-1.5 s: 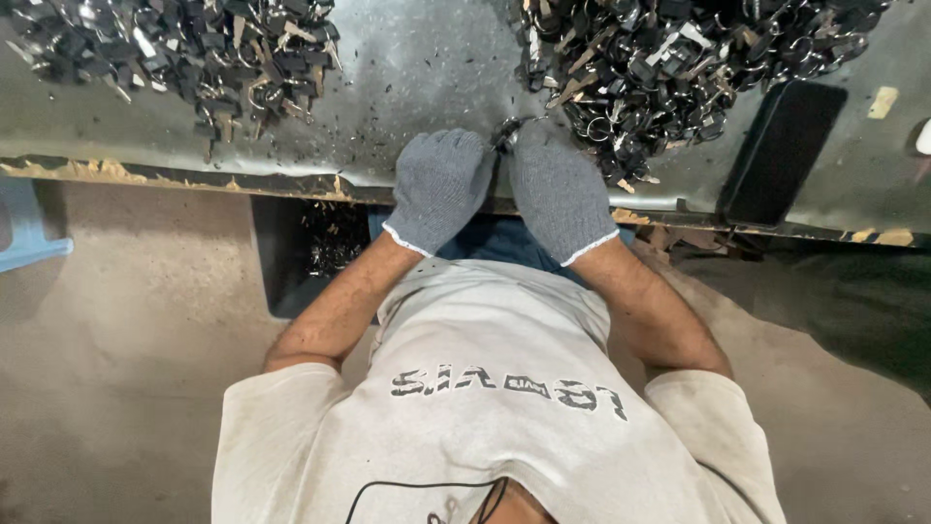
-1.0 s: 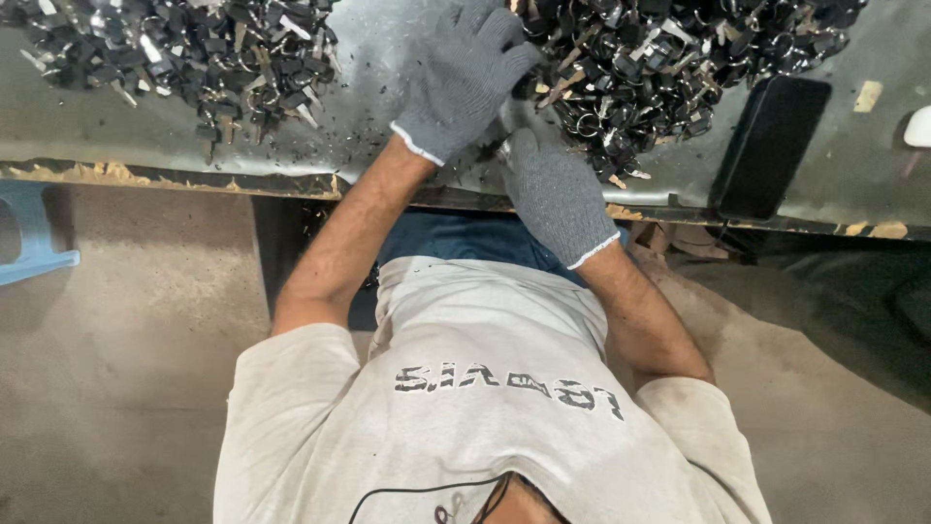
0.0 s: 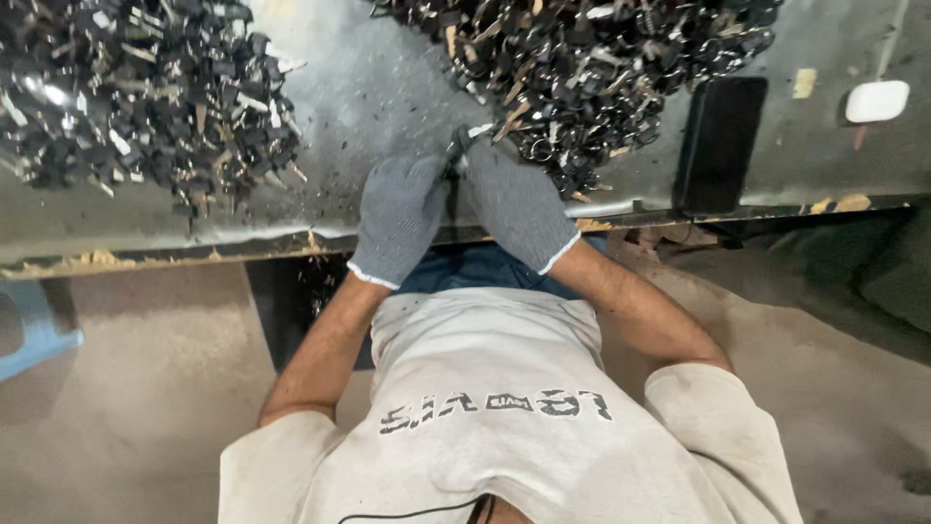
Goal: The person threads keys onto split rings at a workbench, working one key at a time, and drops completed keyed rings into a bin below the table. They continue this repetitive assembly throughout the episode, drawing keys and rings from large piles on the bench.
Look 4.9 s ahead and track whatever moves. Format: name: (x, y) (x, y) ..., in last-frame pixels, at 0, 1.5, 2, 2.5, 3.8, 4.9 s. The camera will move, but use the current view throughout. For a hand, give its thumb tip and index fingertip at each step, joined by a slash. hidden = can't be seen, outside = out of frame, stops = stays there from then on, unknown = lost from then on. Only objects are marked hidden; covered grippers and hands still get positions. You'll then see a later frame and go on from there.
left hand: (437, 185)/(440, 158) (445, 174)/(441, 153) (441, 179)/(441, 161) (444, 175)/(442, 159) (439, 176)/(432, 141) (448, 192)/(437, 186)
right hand: (471, 181)/(479, 155) (464, 184)/(479, 147) (468, 183)/(482, 171) (472, 175)/(482, 161) (458, 175)/(473, 143) (476, 191)/(488, 178)

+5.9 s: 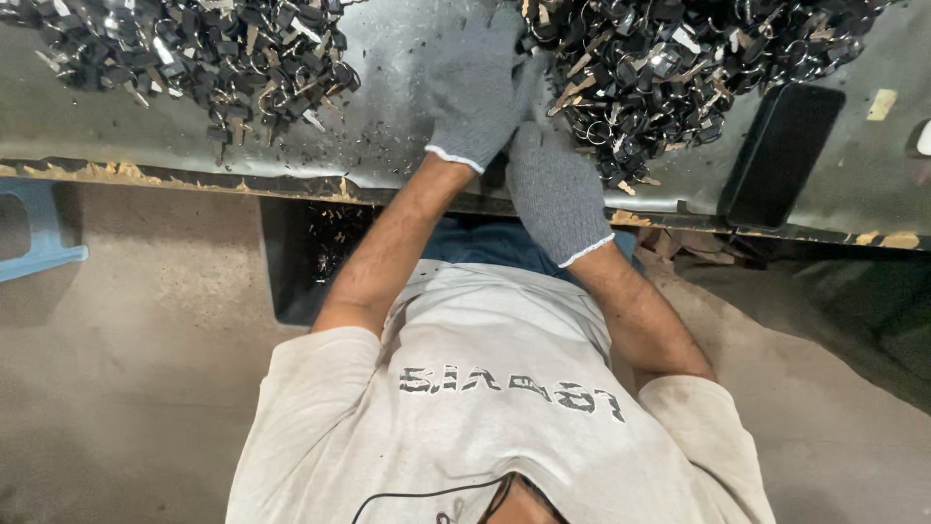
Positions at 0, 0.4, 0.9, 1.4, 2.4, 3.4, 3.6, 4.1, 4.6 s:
small metal hand tool: hidden (512, 135) (514, 124) (516, 113) (515, 142) (493, 168) (518, 129) hidden hidden
black-headed keys on a ring: hidden (500, 114) (514, 96) (500, 99) (512, 119) (494, 128) (509, 113) (505, 109) (505, 102)
left hand: (535, 56)/(509, 29) (483, 135)/(482, 105) (481, 144)/(492, 114) (483, 137)/(493, 110) (487, 140)/(482, 130) (481, 124)/(499, 87) (498, 118)/(494, 88) (482, 127)/(484, 108) (484, 133)/(489, 110)
right hand: (518, 163)/(534, 137) (510, 154)/(528, 123) (523, 140)/(527, 128) (516, 140)/(536, 98) (516, 163)/(530, 130) (491, 183)/(508, 138) (512, 159)/(536, 136) (517, 140)/(525, 108) (513, 133)/(528, 98)

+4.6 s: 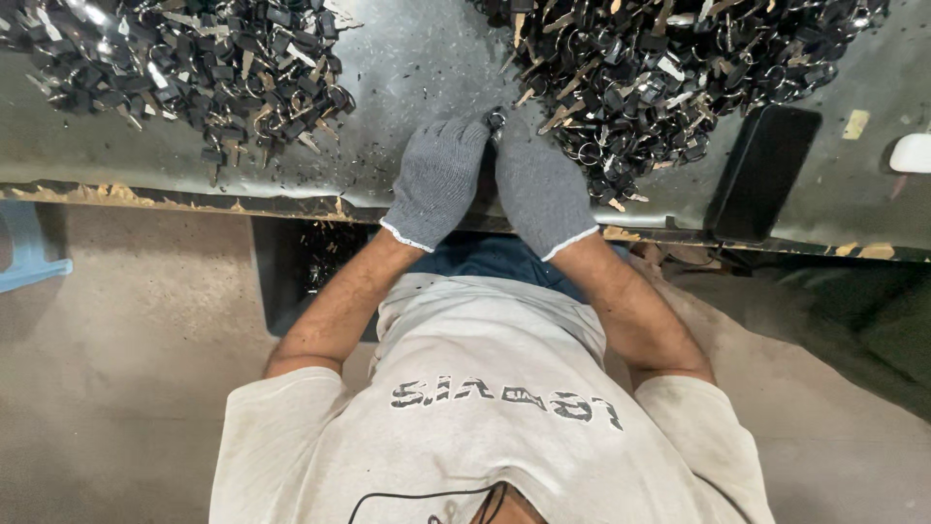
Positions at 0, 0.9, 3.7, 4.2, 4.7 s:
small metal hand tool: hidden (503, 161) (535, 174) (531, 191) (525, 185)
left hand: (476, 150)/(481, 129) (480, 159)/(470, 155) unknown
right hand: (504, 150)/(518, 116) (505, 176)/(520, 160) (512, 159)/(542, 119) (509, 170)/(526, 151) (508, 172)/(527, 141)

